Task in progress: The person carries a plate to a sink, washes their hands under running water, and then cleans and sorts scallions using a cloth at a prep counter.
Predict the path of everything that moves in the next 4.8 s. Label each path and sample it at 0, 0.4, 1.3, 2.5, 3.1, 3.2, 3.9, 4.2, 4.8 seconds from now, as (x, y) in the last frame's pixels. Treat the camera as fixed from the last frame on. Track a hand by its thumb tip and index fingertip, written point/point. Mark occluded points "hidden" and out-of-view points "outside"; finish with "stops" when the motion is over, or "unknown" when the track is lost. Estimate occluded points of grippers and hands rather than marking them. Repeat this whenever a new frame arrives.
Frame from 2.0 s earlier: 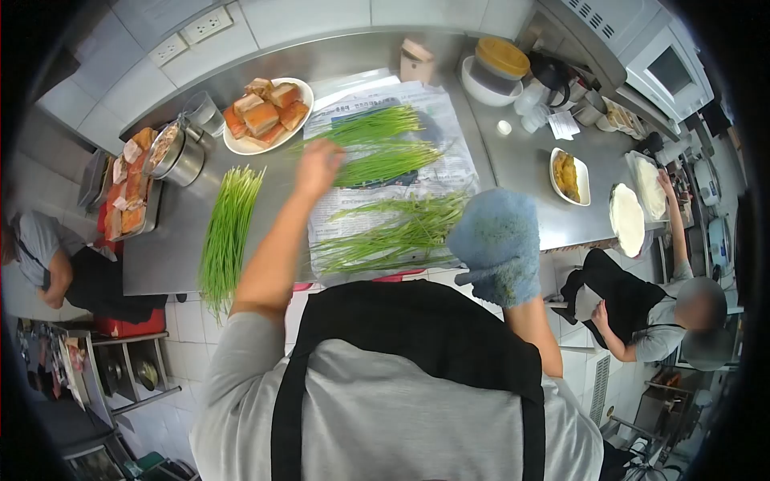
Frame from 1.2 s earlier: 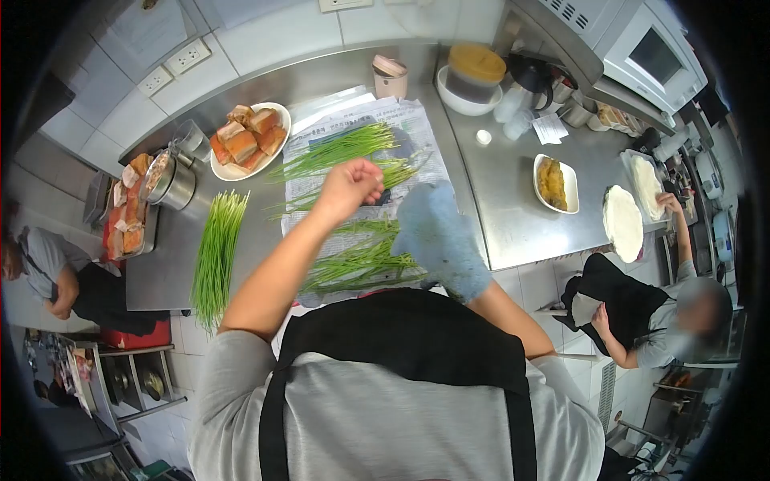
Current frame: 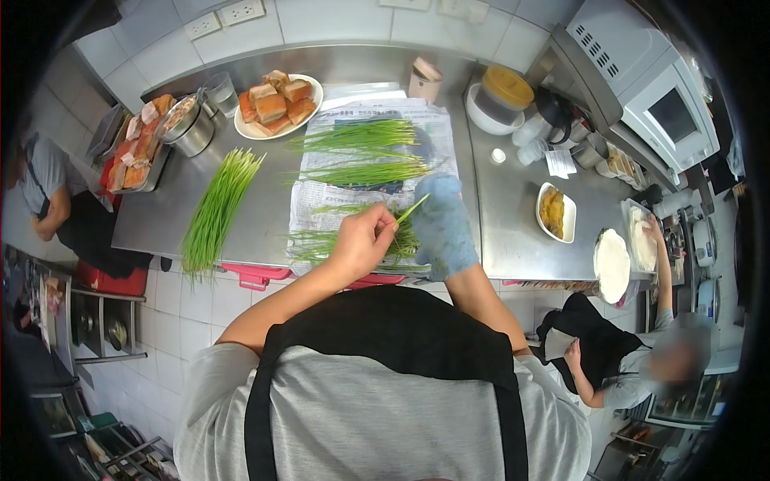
blue cloth: (443, 225) (437, 240) (423, 236) (403, 234) (402, 243) (409, 242) (425, 228) (443, 220) (472, 236)
single green scallion: (402, 218) (413, 206) (398, 194) (376, 215) (256, 79) (206, 98) hidden hidden hidden
left hand: (393, 225)/(388, 225) (407, 209)/(412, 218) (391, 210)/(397, 222) (374, 184)/(364, 185) (215, 26)/(225, 29) (186, 38)/(190, 40) (241, 199)/(222, 164) (284, 160)/(276, 132) (381, 153)/(380, 151)
right hand: (422, 206)/(423, 201) (440, 200)/(431, 203) (408, 198)/(407, 200) (380, 199)/(392, 178) (379, 230)/(382, 209) (385, 234)/(387, 218) (410, 207)/(411, 191) (421, 203)/(426, 186) (444, 223)/(447, 209)

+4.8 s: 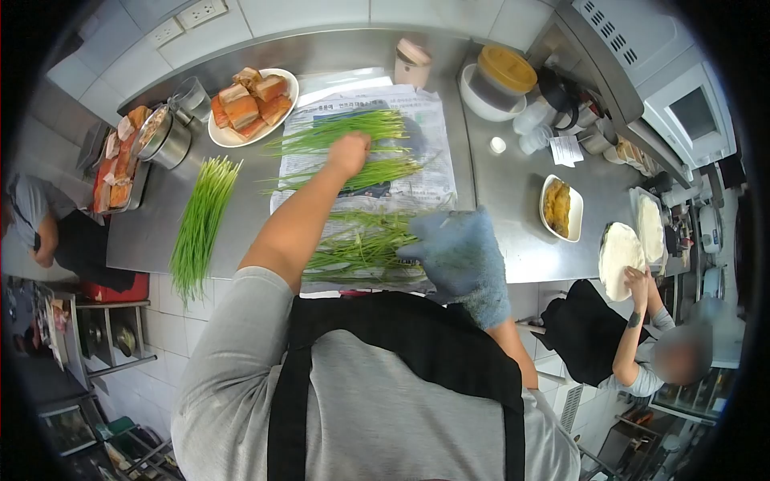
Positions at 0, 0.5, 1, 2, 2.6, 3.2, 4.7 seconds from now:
blue cloth: (462, 262) (453, 251) (440, 247) (423, 264) (397, 265) (381, 284) (440, 261)
single green scallion: hidden (367, 150) (392, 226) (381, 221) (366, 219) (132, 126) hidden
left hand: (365, 151)/(364, 150) (377, 145)/(379, 145) (389, 231)/(391, 233) (376, 234)/(372, 228) (374, 180)/(369, 178) (65, 90)/(73, 85) (351, 183)/(359, 171)
right hand: (430, 247)/(433, 231) (441, 214)/(428, 209) (438, 194)/(428, 197) (404, 217)/(401, 227) (363, 217)/(355, 224) (351, 267)/(343, 260) (414, 250)/(422, 242)

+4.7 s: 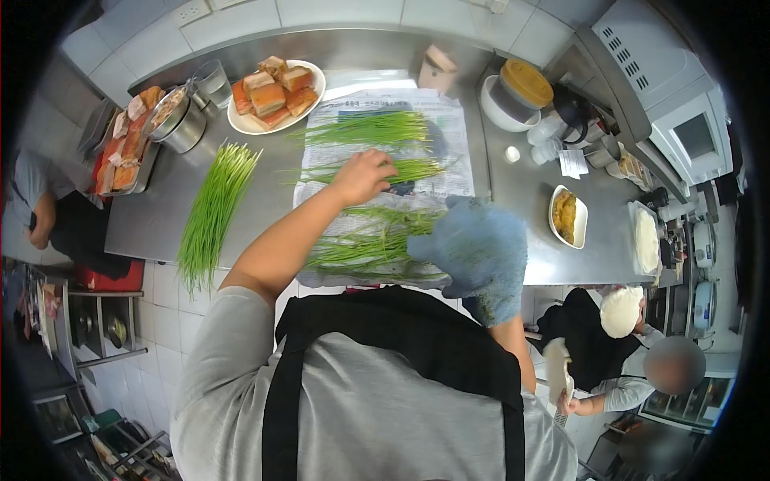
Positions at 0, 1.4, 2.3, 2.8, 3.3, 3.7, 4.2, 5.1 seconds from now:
blue cloth: (476, 255) (515, 255) (504, 267) (482, 250) (463, 254) (486, 252) (475, 258) (451, 249)
single green scallion: hidden hidden (381, 133) (428, 166) (427, 206) (372, 186) (443, 187) (434, 213)
loose bunch of scallions: (387, 172) (395, 161) (376, 160) stops
left hand: (380, 179)/(389, 167) (394, 159)/(396, 153) (390, 127)/(390, 123) (440, 155)/(440, 159) (437, 201)/(433, 202) (387, 187)/(383, 187) (439, 193)/(436, 195) (438, 219)/(436, 216)
right hand: (453, 244)/(461, 237) (490, 243)/(497, 234) (479, 259)/(482, 234) (487, 194)/(466, 196) (460, 205)/(444, 213) (495, 201)/(474, 205) (512, 204)/(482, 204) (458, 206)/(448, 199)

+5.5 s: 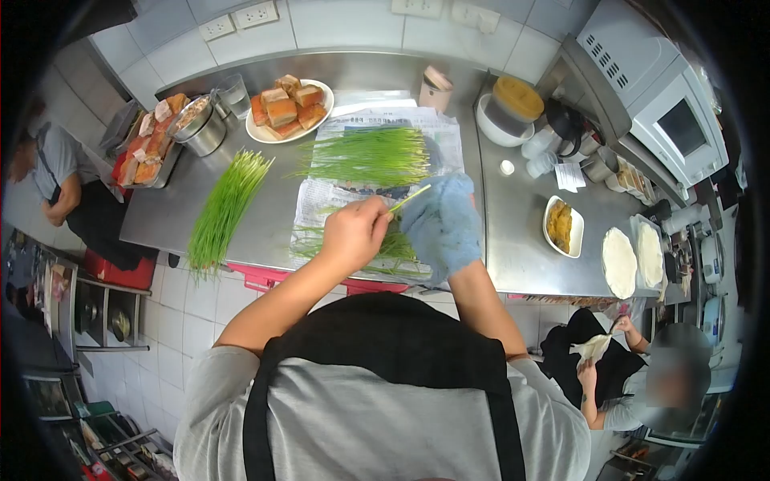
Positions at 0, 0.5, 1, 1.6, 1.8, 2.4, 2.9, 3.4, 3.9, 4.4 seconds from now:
blue cloth: (443, 226) (426, 241) (415, 240) (426, 252) (421, 248) (436, 228) (456, 235) (474, 246) (486, 252) (489, 252)
single green scallion: (395, 208) (408, 210) (377, 168) (222, 180) hidden hidden hidden hidden hidden hidden
left hand: (387, 214)/(381, 215) (406, 197)/(400, 195) (353, 117)/(353, 121) (226, 153)/(226, 152) (242, 172)/(231, 152) (331, 162)/(330, 151) (388, 155)/(386, 154) (390, 160)/(390, 157) (393, 166)/(386, 160) (394, 153)/(392, 153)
right hand: (450, 189)/(440, 187) (425, 199)/(431, 186) (394, 202)/(404, 186) (400, 225)/(404, 235) (399, 243)/(401, 238) (428, 210)/(428, 191) (475, 201)/(455, 195) (456, 228)/(464, 212) (465, 242)/(475, 221) (468, 246)/(477, 229)

